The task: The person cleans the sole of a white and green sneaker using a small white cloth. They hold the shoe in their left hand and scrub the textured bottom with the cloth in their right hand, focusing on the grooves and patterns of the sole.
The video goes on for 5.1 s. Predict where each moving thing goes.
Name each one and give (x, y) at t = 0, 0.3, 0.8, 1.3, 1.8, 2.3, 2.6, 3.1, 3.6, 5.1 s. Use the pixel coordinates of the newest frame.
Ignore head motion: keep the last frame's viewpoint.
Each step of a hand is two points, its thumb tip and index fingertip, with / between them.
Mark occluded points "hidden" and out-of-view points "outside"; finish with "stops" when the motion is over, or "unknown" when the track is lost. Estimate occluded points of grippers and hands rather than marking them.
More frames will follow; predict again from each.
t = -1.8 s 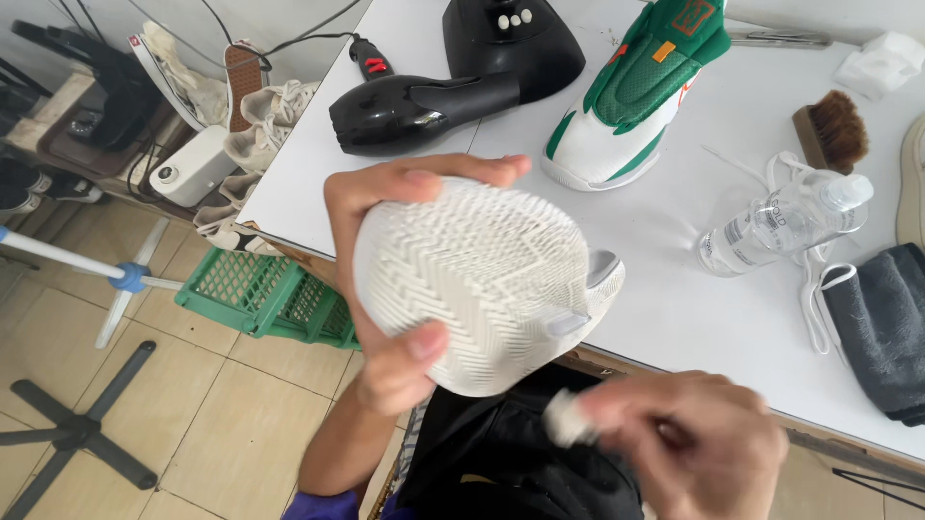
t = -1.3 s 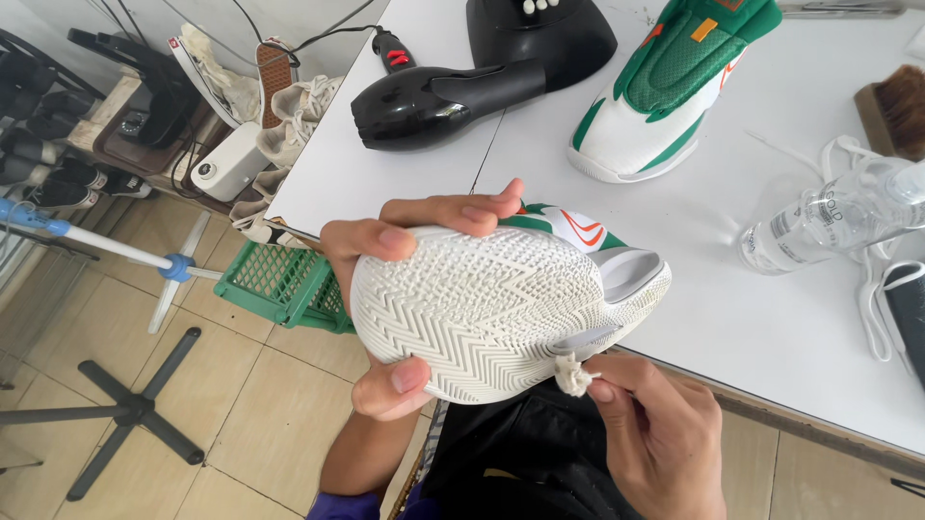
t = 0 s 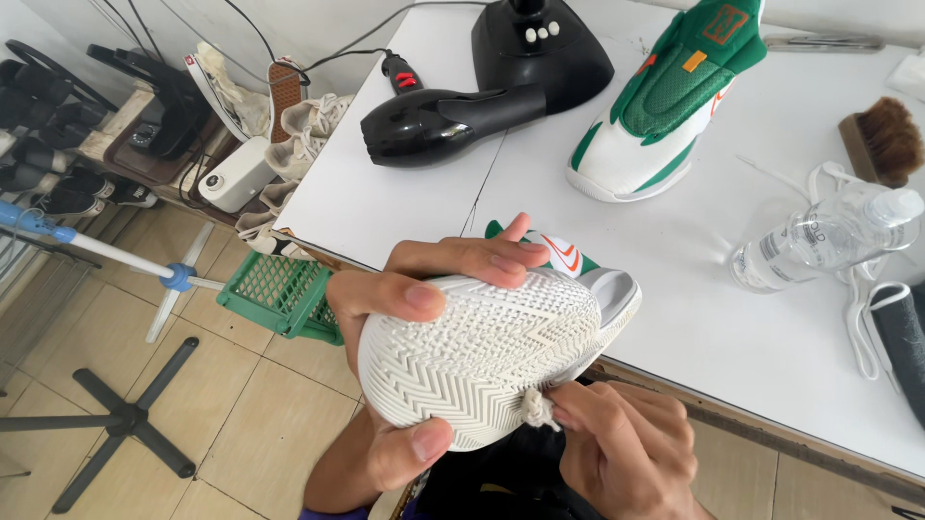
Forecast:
white and green sneaker: (499, 344) (493, 339) (485, 337) (494, 341) (506, 345) (520, 346) (522, 348) (533, 346) (519, 321) (541, 306)
small white cloth: (538, 409) (562, 414) (526, 417) (593, 404) (536, 417) (584, 405) (547, 412) (594, 399) (579, 365) (569, 379)
left hand: (435, 434)/(427, 317) (441, 437)/(436, 320) (443, 437)/(435, 319) (449, 448)/(443, 335) (473, 450)/(470, 335) (483, 445)/(474, 331) (484, 455)/(483, 339) (505, 443)/(509, 329) (479, 374)/(477, 256) (503, 390)/(512, 311)
right hand: (606, 393)/(561, 407) (609, 398)/(582, 408) (619, 449)/(567, 418) (647, 388)/(610, 406) (632, 457)/(586, 419) (661, 387)/(614, 400) (652, 402)/(585, 408) (664, 400)/(627, 403) (616, 377)/(605, 385) (675, 431)/(597, 388)

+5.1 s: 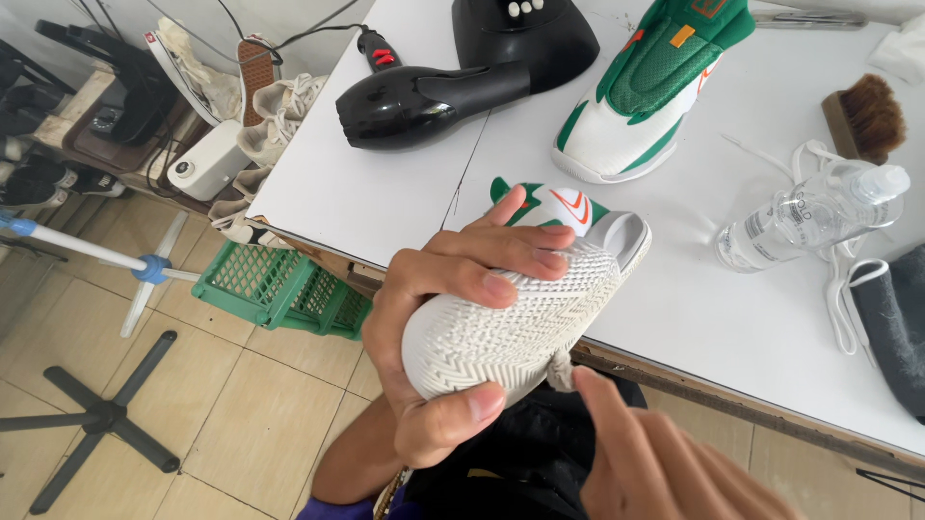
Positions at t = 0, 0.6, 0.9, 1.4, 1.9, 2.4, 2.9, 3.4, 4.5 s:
white and green sneaker: (532, 300) (511, 293) (513, 283) (511, 286) (541, 292) (543, 296) (538, 303) (536, 298) (528, 331)
small white cloth: (559, 371) (576, 333) (559, 369) (531, 368) (582, 369) (551, 384) (565, 382) (583, 398) (565, 402)
left hand: (491, 391)/(501, 305) (460, 372)/(454, 285) (463, 366)/(458, 285) (467, 375)/(468, 287) (506, 399)/(510, 325) (507, 401)/(497, 317) (495, 406)/(487, 320) (506, 410)/(507, 328) (507, 438)/(527, 335)
right hand: (667, 423)/(588, 381) (596, 345)/(583, 344) (616, 359)/(587, 369) (638, 387)/(562, 365) (628, 362)/(609, 363) (660, 404)/(586, 380) (621, 376)/(591, 384) (647, 417)/(626, 413) (632, 377)/(592, 394)

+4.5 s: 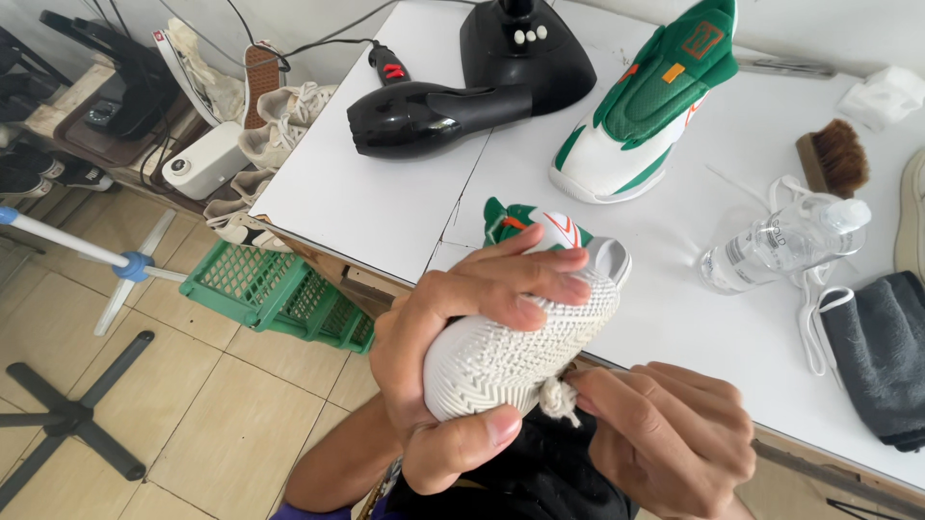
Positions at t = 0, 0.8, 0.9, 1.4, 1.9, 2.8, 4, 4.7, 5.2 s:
white and green sneaker: (532, 321) (522, 318) (525, 325) (528, 339) (536, 351) (609, 374) (638, 407) (647, 402) (643, 420)
small white cloth: (558, 399) (566, 384) (568, 394) (571, 380) (578, 390) (659, 434) (663, 465) (625, 486) (743, 452)
left hand: (510, 417)/(530, 325) (509, 412)/(525, 312) (512, 417)/(531, 316) (477, 406)/(533, 313) (498, 421)/(566, 326) (618, 447)/(695, 363) (604, 491)/(696, 405) (623, 502)/(706, 423) (632, 468)/(705, 398)
right hand: (621, 376)/(583, 392) (624, 381)/(591, 391) (654, 385)/(595, 396) (603, 376)/(587, 391) (633, 374)/(610, 400) (733, 445)/(694, 444) (684, 469)/(660, 465) outside/(672, 494) (742, 464)/(718, 465)

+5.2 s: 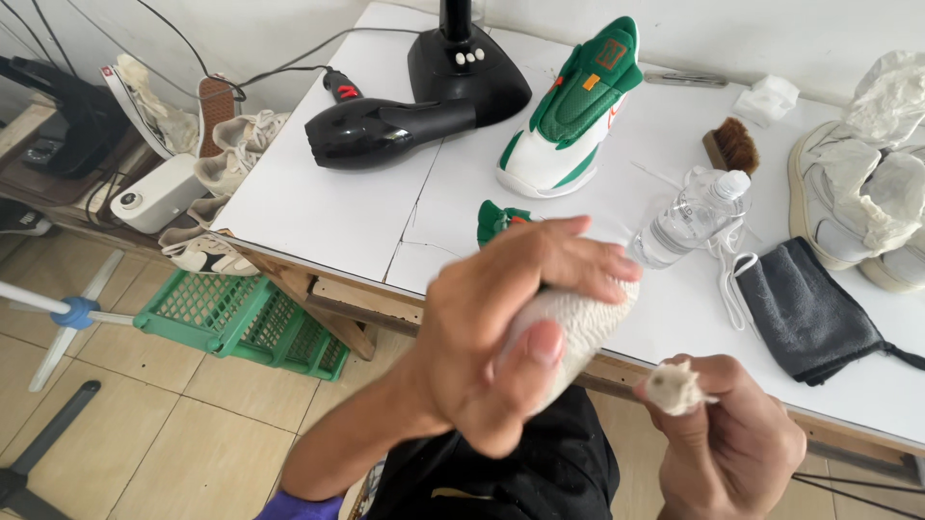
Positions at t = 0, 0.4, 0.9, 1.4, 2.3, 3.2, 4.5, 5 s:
white and green sneaker: (567, 318) (662, 290) (734, 278) (715, 297) (644, 248) (631, 209) (636, 220) (652, 221)
small white cloth: (673, 387) (665, 379) (694, 372) (678, 376) (749, 252) (724, 243) (664, 288) (741, 222)
left hand: (554, 337)/(615, 306) (696, 316)/(741, 303) (733, 316)/(796, 307) (757, 310)/(786, 310) (789, 284)/(794, 269) (738, 246)/(765, 223) (711, 169)/(735, 220) (756, 247)/(802, 196)
right hand: (671, 394)/(657, 405) (730, 380)/(699, 383) (752, 403)/(735, 381) (749, 381)/(720, 376) (741, 290)/(766, 257) (741, 251)/(762, 260) (678, 293)/(681, 285) (743, 235)/(771, 244)

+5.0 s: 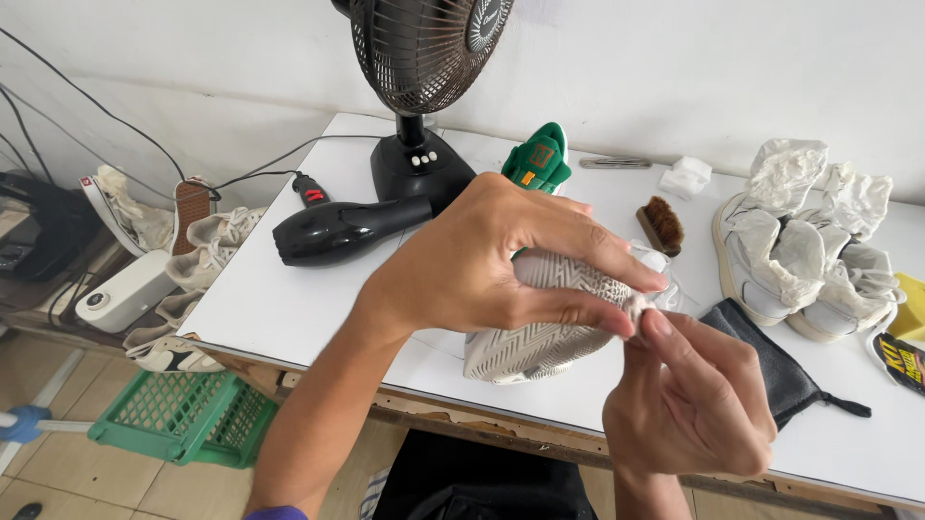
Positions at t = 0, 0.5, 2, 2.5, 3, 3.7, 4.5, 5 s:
white and green sneaker: (546, 325) (551, 306) (502, 336) (487, 353) (476, 368) (458, 372) (439, 368) (455, 373)
small white cloth: (636, 308) (642, 270) (509, 412) (550, 444) (584, 470) (475, 447) (471, 440) (489, 449)
left hand: (627, 344)/(654, 301) (624, 284)/(641, 264) (510, 320)/(549, 316) (502, 382)/(538, 367) (472, 380)/(503, 367) (449, 392)/(481, 380) (416, 383)/(445, 376) (452, 400)/(480, 391)
right hand: (640, 317)/(661, 326) (650, 296)/(664, 300) (562, 406)/(515, 411) unknown

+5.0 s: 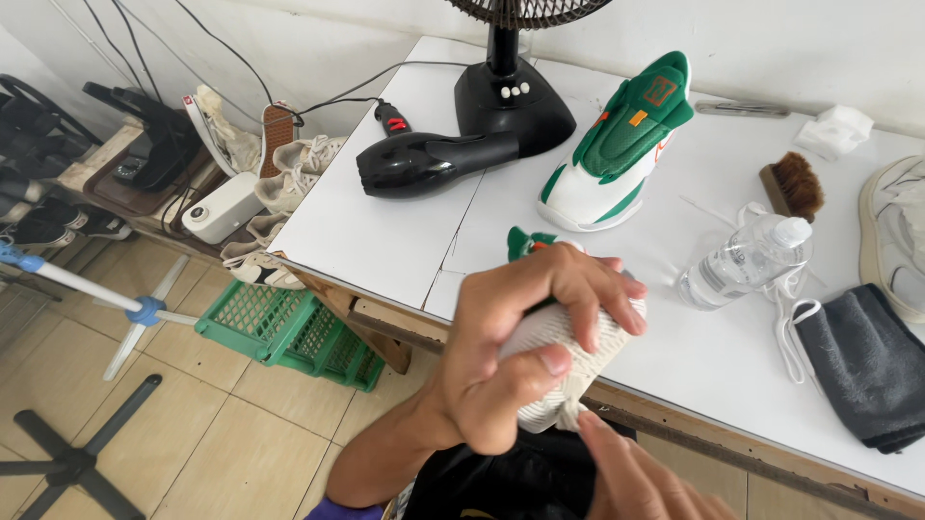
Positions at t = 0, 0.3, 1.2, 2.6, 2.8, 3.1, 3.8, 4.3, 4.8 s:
white and green sneaker: (567, 335) (579, 342) (571, 361) (568, 388) (563, 387) (559, 392) (560, 393) (569, 378) (518, 336)
small white cloth: (569, 413) (607, 414) (564, 443) (575, 470) (569, 466) (566, 473) (620, 458) (568, 463) (664, 379)
left hand: (564, 367)/(591, 359) (572, 361)/(593, 350) (569, 395)/(572, 389) (571, 423)/(566, 412) (573, 425)/(571, 418) (548, 418)/(557, 410) (538, 401)/(549, 402) (552, 400)/(549, 407) (434, 333)/(467, 316)
right hand: (629, 456)/(597, 421) (651, 417)/(629, 431) (631, 499)/(596, 454) (625, 481)/(598, 473) (623, 504)/(596, 474) outside/(593, 480) (695, 485)/(644, 456) (636, 519)/(596, 466) (678, 399)/(674, 395)

